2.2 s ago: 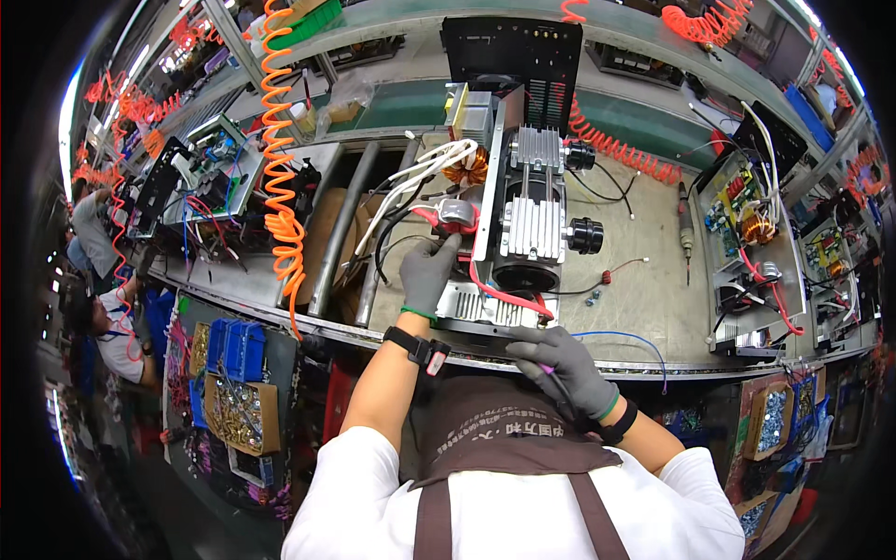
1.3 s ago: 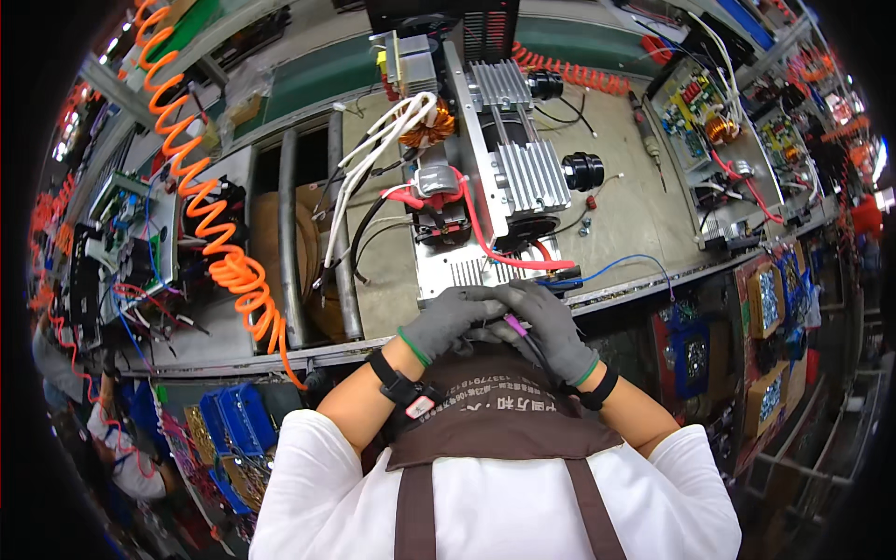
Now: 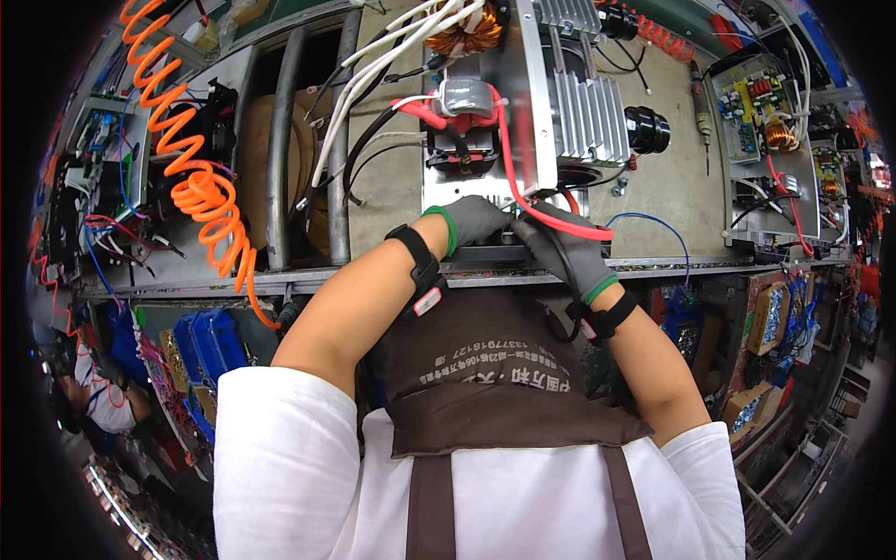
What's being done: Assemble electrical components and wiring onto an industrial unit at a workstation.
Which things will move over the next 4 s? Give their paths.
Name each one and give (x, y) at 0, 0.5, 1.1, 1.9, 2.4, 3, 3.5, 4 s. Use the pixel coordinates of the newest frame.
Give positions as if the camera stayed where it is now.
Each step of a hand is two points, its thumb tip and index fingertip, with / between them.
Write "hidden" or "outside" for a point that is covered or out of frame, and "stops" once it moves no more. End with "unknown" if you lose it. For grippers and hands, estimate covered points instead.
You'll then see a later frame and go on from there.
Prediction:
black cable with purple-sleeved end: (567, 267) (572, 267) (572, 273) (550, 268) (533, 258) (537, 245) (549, 247) (560, 240)
left hand: (507, 231)/(496, 232) (517, 227)/(499, 236) (500, 232)/(506, 228) (498, 221)/(498, 224) (492, 216)/(486, 219) (505, 213)/(487, 222) (523, 224)/(503, 220) (526, 217)/(497, 214)

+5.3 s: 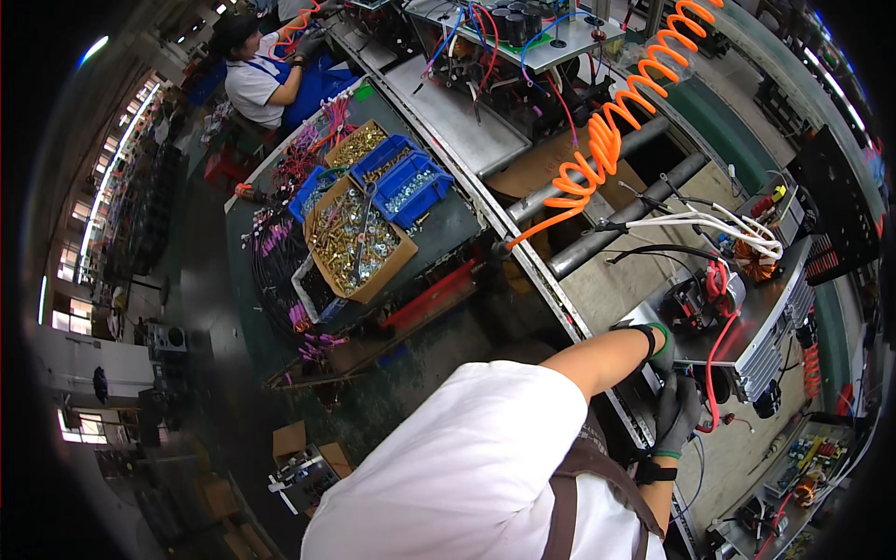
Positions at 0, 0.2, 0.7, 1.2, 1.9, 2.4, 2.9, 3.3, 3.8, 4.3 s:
steel combination wrench: (364, 232) (364, 232) (364, 232) (364, 232) (364, 232) (364, 232) (369, 222) (375, 211) (386, 192) (622, 306)
left hand: (667, 385)/(655, 365) (667, 383)/(655, 363) (669, 382)/(656, 362) (664, 379)/(649, 359) (656, 382)/(641, 363) (661, 382)/(651, 362) (414, 208)/(411, 193) (372, 222)/(366, 216) (407, 184)/(412, 165) (647, 340)/(656, 342)

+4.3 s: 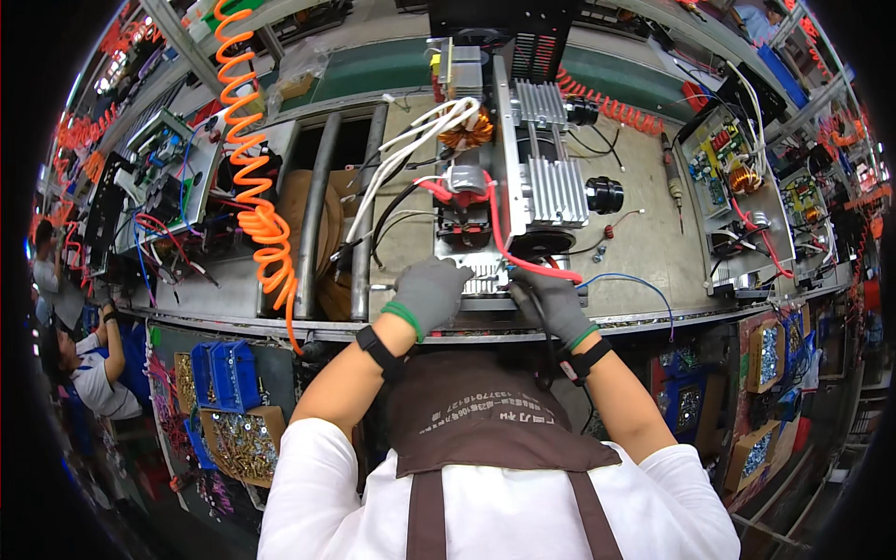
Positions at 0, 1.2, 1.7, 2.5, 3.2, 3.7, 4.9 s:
black cable with purple-sleeved end: (540, 316) (501, 327) (484, 318) (494, 329) (504, 326) (516, 321) (506, 340)
steel combination wrench: (417, 287) (423, 280) (423, 277) (422, 274) (437, 277) (431, 278) (423, 282)
left hand: (458, 287)/(470, 276) (473, 288)/(470, 284) (465, 285)/(464, 277) (458, 281)/(456, 276) (470, 283)/(473, 278) (471, 284)/(470, 287) (477, 288)/(473, 285)
right hand: (516, 288)/(515, 274) (498, 298)/(491, 275) (497, 297)/(493, 277) (492, 298)/(492, 282) (495, 297)/(499, 278) (496, 297)/(501, 283) (604, 259)/(607, 246)

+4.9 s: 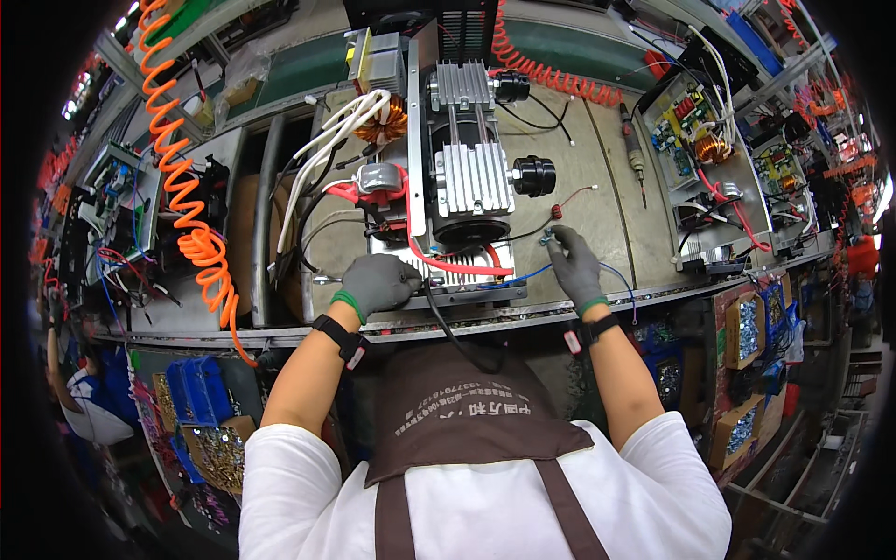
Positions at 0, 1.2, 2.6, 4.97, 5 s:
black cable with purple-sleeved end: (451, 335) (450, 324) (462, 305) hidden hidden
steel combination wrench: (364, 281) (375, 277) (413, 259) hidden hidden
bundle of thick white wires: (316, 147) (316, 147) (316, 147) (479, 145) (469, 142)
small silver fastener: (547, 238) (559, 290) hidden hidden hidden
left hand: (416, 284)/(414, 281) (426, 283)/(424, 281) (429, 278)/(432, 273) (435, 387)/(447, 394) (433, 387)/(445, 393)
right hand: (552, 242)/(556, 227) (552, 295)/(558, 283) (431, 309)/(426, 304) (508, 293)/(508, 274) (502, 297)/(501, 277)

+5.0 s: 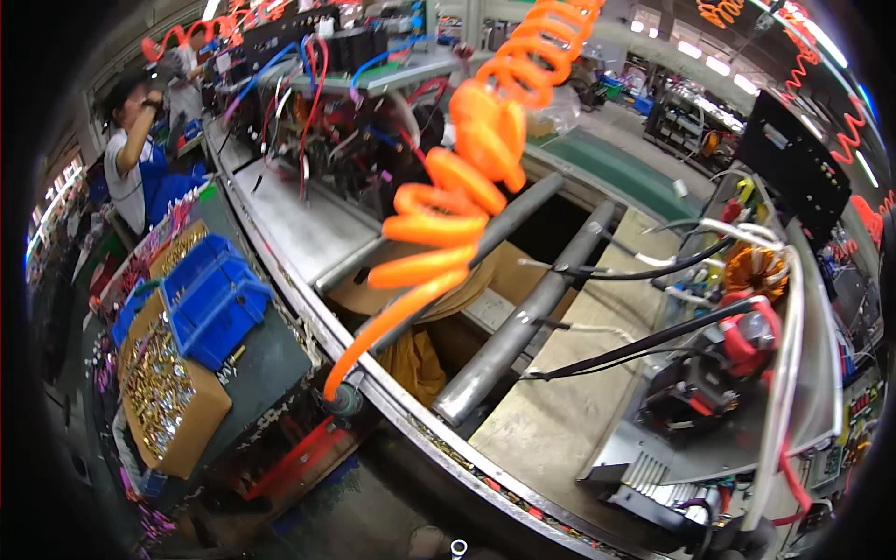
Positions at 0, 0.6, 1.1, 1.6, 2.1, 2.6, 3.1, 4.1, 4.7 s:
steel combination wrench: hidden (654, 472) (749, 382) (737, 419) (769, 361) (796, 465) (767, 488) (753, 495) (646, 450)
bundle of thick white wires: (787, 357) (776, 365) (795, 366) (781, 366) (815, 353) (832, 342) (793, 352) (805, 355) (721, 347)
left hand: outside (702, 480)/(683, 493) (794, 362)/(785, 396) (779, 411)/(768, 431) (797, 364)/(791, 390) (815, 506)/(788, 507) (768, 557)/(755, 540) (752, 559)/(747, 536) (681, 477)/(669, 452)
right hand: (713, 546)/(728, 523) outside (780, 555)/outside outside unknown

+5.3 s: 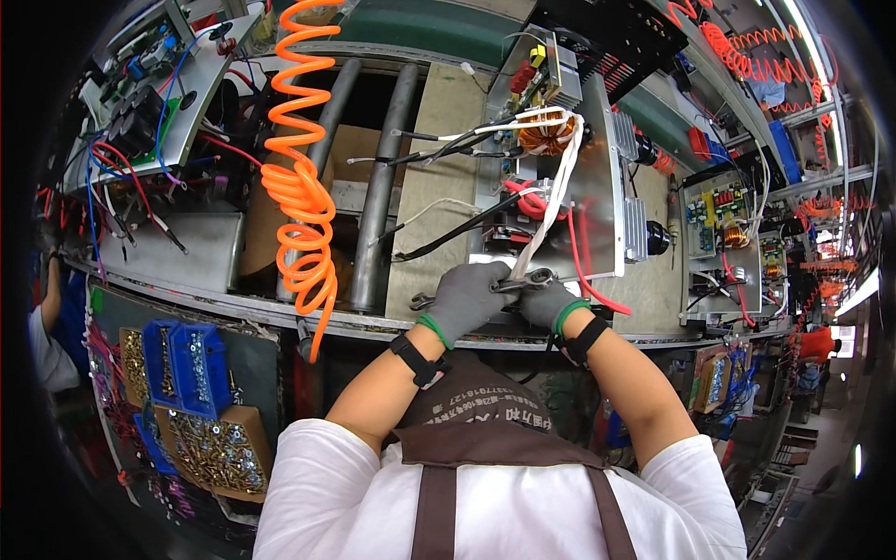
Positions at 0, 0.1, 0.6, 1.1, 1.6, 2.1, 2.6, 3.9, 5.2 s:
right hand: (520, 298)/(515, 295) (522, 296)/(516, 295) (521, 298)/(512, 293) (513, 282)/(512, 274) stops

